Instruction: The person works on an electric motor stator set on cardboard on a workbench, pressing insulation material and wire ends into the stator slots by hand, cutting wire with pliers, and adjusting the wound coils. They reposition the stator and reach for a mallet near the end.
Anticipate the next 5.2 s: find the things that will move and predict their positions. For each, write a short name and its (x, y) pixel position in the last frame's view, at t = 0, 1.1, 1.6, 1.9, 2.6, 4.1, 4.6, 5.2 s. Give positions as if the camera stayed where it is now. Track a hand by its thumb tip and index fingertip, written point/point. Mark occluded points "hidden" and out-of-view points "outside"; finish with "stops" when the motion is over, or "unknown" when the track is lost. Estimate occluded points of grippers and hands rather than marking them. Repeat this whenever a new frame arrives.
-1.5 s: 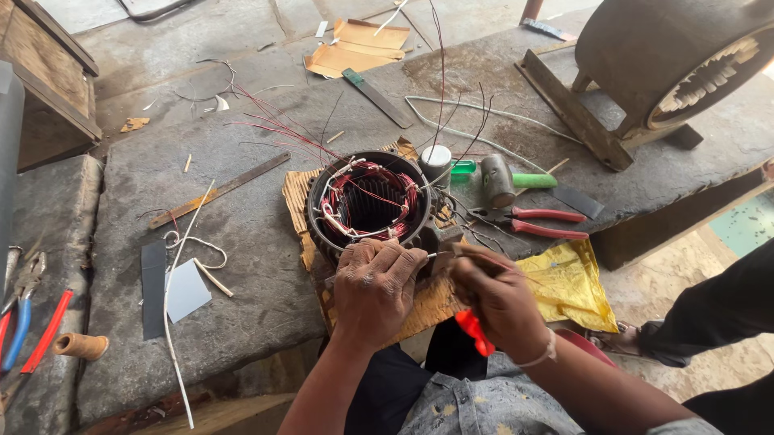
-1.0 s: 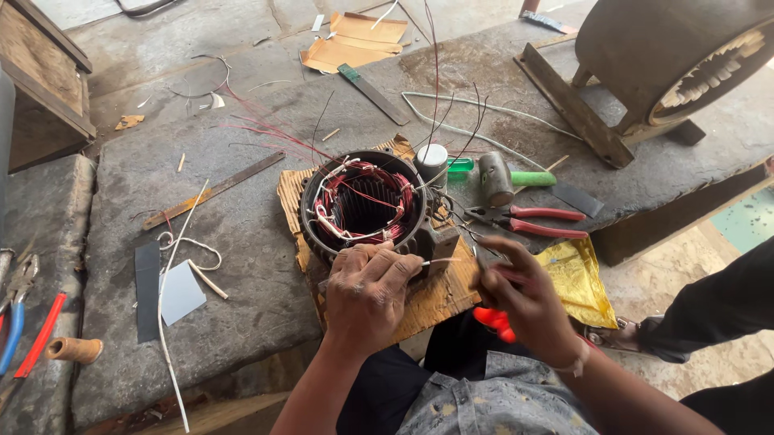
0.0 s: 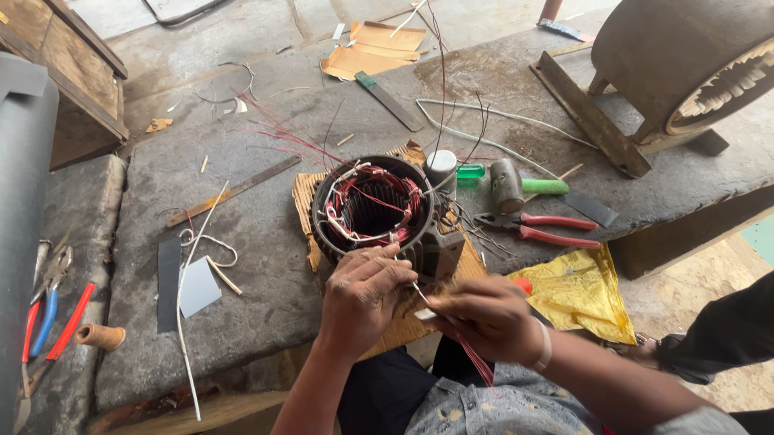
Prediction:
red-handled scissors: (510, 290) (505, 244) (515, 249) (527, 230) (435, 328) (556, 235) (494, 225) (569, 231)
copper lead wires with white sleeve: (431, 304) (417, 280) (452, 303) (444, 294) (454, 286) (411, 264) (415, 270) (440, 281)
left hand: (402, 279)/(410, 273) (405, 274)/(408, 262) (402, 267)/(408, 257) (398, 272)/(408, 261) (412, 276)/(413, 263) (403, 266)/(402, 252) (393, 270)/(407, 247) (403, 260)/(413, 246)
right hand: (434, 313)/(430, 297) (435, 293)/(417, 262) (439, 295)/(424, 278) (449, 288)/(429, 273) (425, 285)/(430, 248) (477, 273)/(449, 251) (425, 285)/(405, 266) (503, 275)/(483, 257)

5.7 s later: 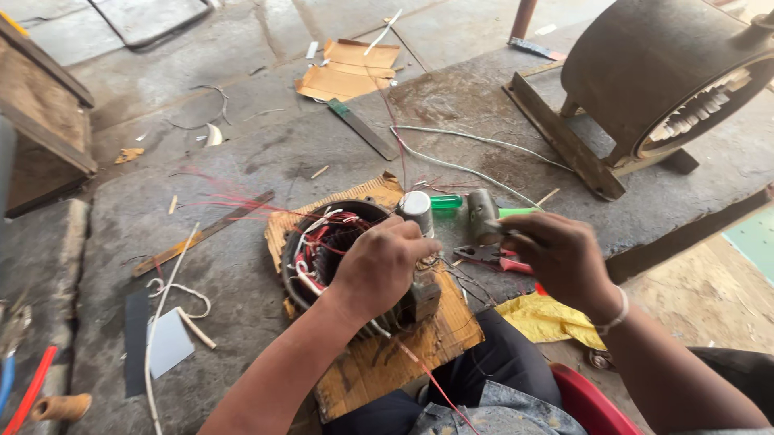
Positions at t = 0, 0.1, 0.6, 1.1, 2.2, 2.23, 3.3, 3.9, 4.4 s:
red-handled scissors: (539, 285) (533, 276) (502, 228) (513, 227) (442, 263) (444, 263) (532, 224) (490, 276) (508, 245)
copper lead wires with white sleeve: (441, 251) (444, 255) (456, 274) (455, 265) (446, 262) (467, 276) (445, 269) (448, 269) (443, 256)
left hand: (417, 251)/(440, 246) (413, 256)/(438, 249) (413, 260)/(427, 253) (422, 259)/(430, 253) (415, 258)/(424, 253) (414, 259)/(420, 254) (415, 259)/(425, 256) (413, 260)/(426, 254) (421, 258)/(424, 249)
right hand: (506, 240)/(500, 225) (491, 249)/(483, 236) (435, 279)/(430, 256) (447, 283)/(445, 260) (433, 277)/(436, 258) (434, 279)/(438, 260) (450, 294)/(451, 268) (465, 285)/(468, 269) (457, 280)/(447, 248)

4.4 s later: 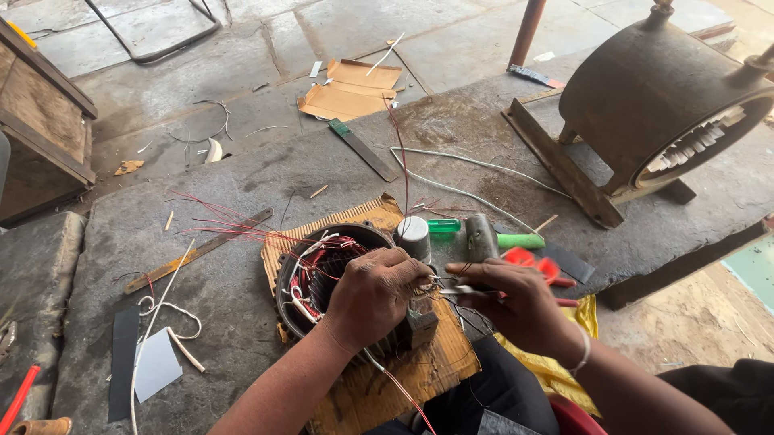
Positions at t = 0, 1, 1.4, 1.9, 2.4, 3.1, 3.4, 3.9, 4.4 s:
red-handled scissors: (510, 271) (475, 311) (505, 304) (490, 240) (505, 246) (564, 255) (504, 224) (515, 250) (472, 317)
copper lead wires with white sleeve: (445, 280) (459, 271) (462, 266) (463, 271) (471, 277) (469, 295) (466, 304) (464, 304) (451, 308)
right hand: (460, 305)/(449, 272) (457, 286)/(450, 265) (483, 283)/(477, 257) (445, 291)/(432, 265) (454, 293)/(445, 270) (494, 271)/(484, 253) (449, 299)/(436, 281) (451, 313)/(444, 287) (458, 329)/(453, 308)

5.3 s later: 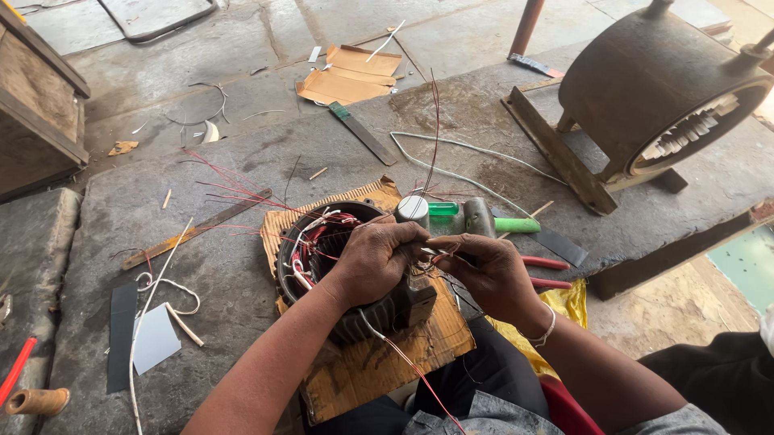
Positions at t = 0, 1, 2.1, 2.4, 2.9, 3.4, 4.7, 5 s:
red-handled scissors: (453, 248) (472, 298) (457, 317) (471, 327) (456, 312) (497, 325) (498, 232) (502, 232)
copper lead wires with white sleeve: (443, 250) (447, 246) (447, 249) (449, 269) (466, 281) (445, 276) (474, 263) (477, 267)
left hand: (420, 247)/(429, 240) (430, 251)/(426, 246) (421, 254)/(421, 248) (419, 259)/(424, 252) (414, 265)/(421, 254) (423, 275)/(432, 266) (420, 255)/(426, 248) (422, 253)/(428, 248)
right hand: (438, 266)/(430, 247) (457, 255)/(446, 236) (432, 258)/(431, 230) (447, 275)/(452, 252) (434, 285)/(441, 263) (466, 293)/(465, 270) (441, 274)/(431, 253) (447, 275)/(437, 256)

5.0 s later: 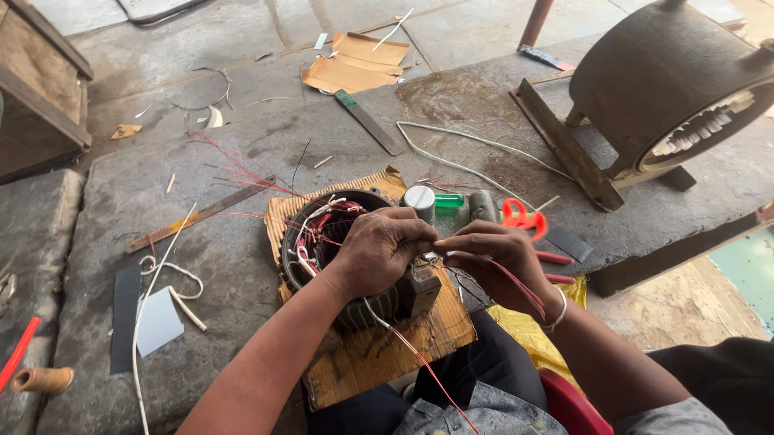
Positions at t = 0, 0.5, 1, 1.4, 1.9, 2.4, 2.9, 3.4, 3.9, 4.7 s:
red-handled scissors: (510, 226) (474, 253) (474, 289) (572, 256) (556, 300) (542, 337) (450, 314) (459, 317) (511, 270) (517, 190)
copper lead wires with white sleeve: (484, 260) (462, 266) (452, 263) (459, 261) (462, 252) (487, 244) (483, 247) (477, 250) (465, 249) (465, 252)
left hand: (428, 244)/(435, 240) (433, 257)/(433, 252) (430, 258)/(432, 253) (436, 263)/(436, 260) (438, 250)/(429, 243) (441, 250)/(430, 246) (438, 261)/(431, 248) (436, 264)/(430, 251) (425, 243)/(424, 235) (421, 250)/(427, 241)
right hand: (453, 268)/(443, 248) (469, 266)/(466, 245) (452, 297)/(455, 270) (497, 286)/(491, 273) (455, 266)/(446, 241) (488, 278)/(480, 258) (443, 258)/(444, 239) (443, 270)/(446, 254) (497, 248)/(489, 229) (467, 271)/(453, 255)

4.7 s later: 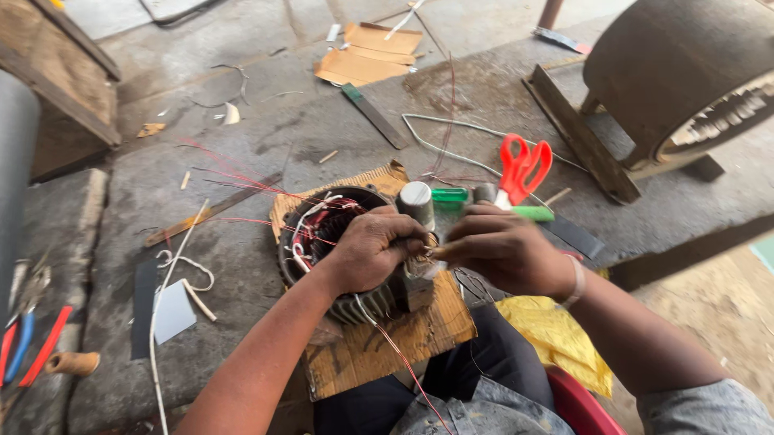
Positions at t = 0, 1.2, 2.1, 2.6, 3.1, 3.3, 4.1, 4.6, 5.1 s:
red-handled scissors: (510, 187) (427, 409) (288, 413) (312, 388) (243, 403) (233, 397) (218, 381) (203, 332) (203, 332)
copper lead wires with white sleeve: (441, 256) (439, 215) stops
short cream insulation sleeve: (200, 301) (200, 301) (200, 301) (191, 281) (192, 348) (208, 352) (175, 349) stops
left hand: (418, 248)/(424, 239) outside/(381, 412) (218, 371)/(241, 352) (185, 297)/(187, 301) (178, 367)/(163, 355) (194, 368)/(172, 358) (166, 356)/(169, 344) (221, 406)/(230, 402) (343, 370)/(347, 348)
right hand: (460, 271)/(443, 255) (436, 406)/(432, 393) outside/(317, 423) (331, 428)/(319, 410) (261, 423)/(264, 425) (248, 411)/(251, 418) (235, 401)/(235, 402) (252, 423)/(237, 398) (412, 411)/(409, 402)

